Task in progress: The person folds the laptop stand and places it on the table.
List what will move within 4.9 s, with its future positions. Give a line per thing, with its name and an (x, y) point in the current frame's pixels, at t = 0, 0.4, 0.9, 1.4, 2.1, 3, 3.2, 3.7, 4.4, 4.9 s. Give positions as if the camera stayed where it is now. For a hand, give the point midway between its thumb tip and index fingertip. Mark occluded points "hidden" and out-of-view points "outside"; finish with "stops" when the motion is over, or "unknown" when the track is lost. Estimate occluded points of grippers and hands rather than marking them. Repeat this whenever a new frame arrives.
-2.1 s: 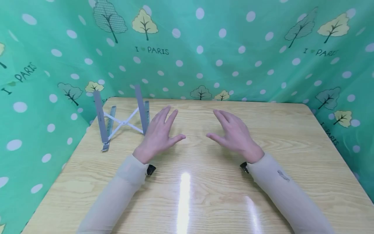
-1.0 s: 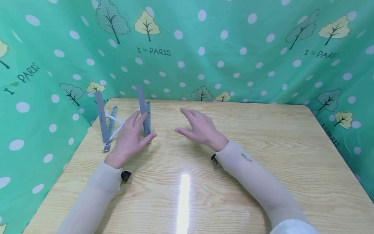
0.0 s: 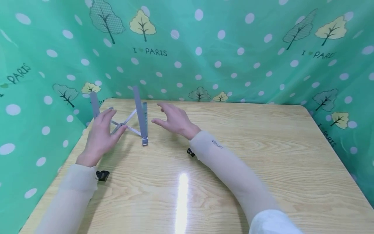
gray folding laptop stand: (122, 124) (122, 124) (122, 124) (122, 125) (121, 125) (124, 125) (125, 124) (131, 125) (140, 125) (147, 124)
left hand: (117, 119) (105, 117) (99, 114) (93, 115) (91, 118) (93, 119) (95, 119) (102, 119) (110, 120) (118, 121)
right hand: (152, 111) (145, 108) (139, 107) (138, 109) (137, 110) (139, 110) (141, 110) (147, 110) (156, 110) (163, 109)

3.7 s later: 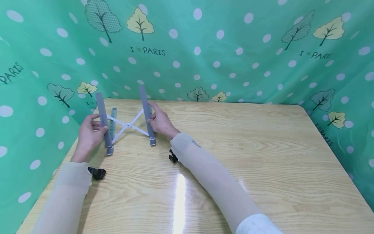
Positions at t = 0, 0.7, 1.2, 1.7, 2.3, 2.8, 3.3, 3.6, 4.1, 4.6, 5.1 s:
gray folding laptop stand: (129, 125) (138, 126) (145, 125) (150, 125) (157, 125) (160, 125) (165, 125) (168, 125) (171, 126) (176, 126) (181, 126)
left hand: (98, 120) (107, 121) (115, 121) (121, 121) (129, 120) (132, 121) (138, 120) (141, 120) (145, 120) (150, 120) (155, 119)
right hand: (145, 111) (154, 111) (161, 110) (167, 110) (173, 111) (178, 111) (183, 111) (185, 111) (189, 112) (194, 112) (200, 113)

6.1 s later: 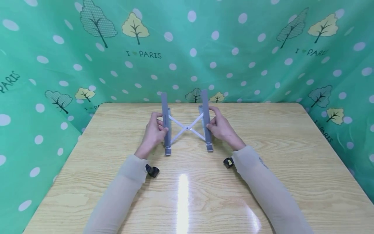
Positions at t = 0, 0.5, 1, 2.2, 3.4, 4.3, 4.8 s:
left hand: (162, 122) (165, 122) (166, 122) (166, 120) (167, 120) stops

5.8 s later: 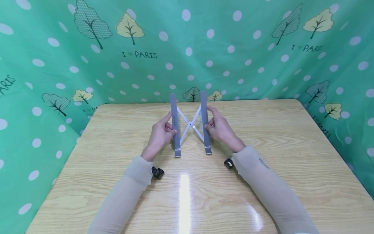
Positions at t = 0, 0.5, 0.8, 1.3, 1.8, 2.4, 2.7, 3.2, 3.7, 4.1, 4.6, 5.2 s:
left hand: (171, 121) (175, 122) (180, 123) (184, 124) (187, 124) (188, 124) (188, 124) (188, 124) (187, 124) (187, 126) (186, 140) (187, 146)
right hand: (205, 116) (202, 118) (200, 119) (199, 120) (198, 121) (197, 121) (197, 121) (198, 121) (198, 122) (198, 117) (200, 106) (197, 106)

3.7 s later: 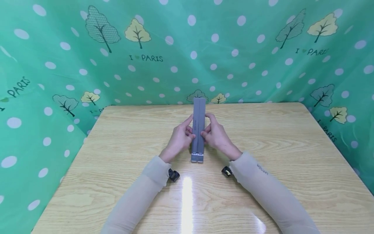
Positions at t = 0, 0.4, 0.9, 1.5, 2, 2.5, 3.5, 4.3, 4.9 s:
left hand: (191, 126) (191, 127) (190, 141) (191, 147) (189, 146) (186, 144) (189, 146) (185, 144) (182, 139)
right hand: (202, 123) (202, 119) (204, 108) (201, 108) (203, 109) (209, 111) (207, 108) (209, 109) (213, 113)

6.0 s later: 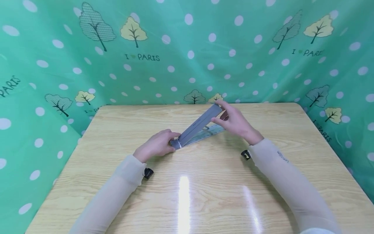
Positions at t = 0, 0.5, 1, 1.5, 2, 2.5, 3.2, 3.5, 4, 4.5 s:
left hand: (175, 143) (174, 141) (173, 137) (173, 133) (172, 133) (169, 134) (171, 130) (173, 128) (174, 126) (177, 129)
right hand: (211, 111) (212, 111) (214, 114) (214, 116) (215, 114) (219, 115) (218, 124) (217, 127) stops

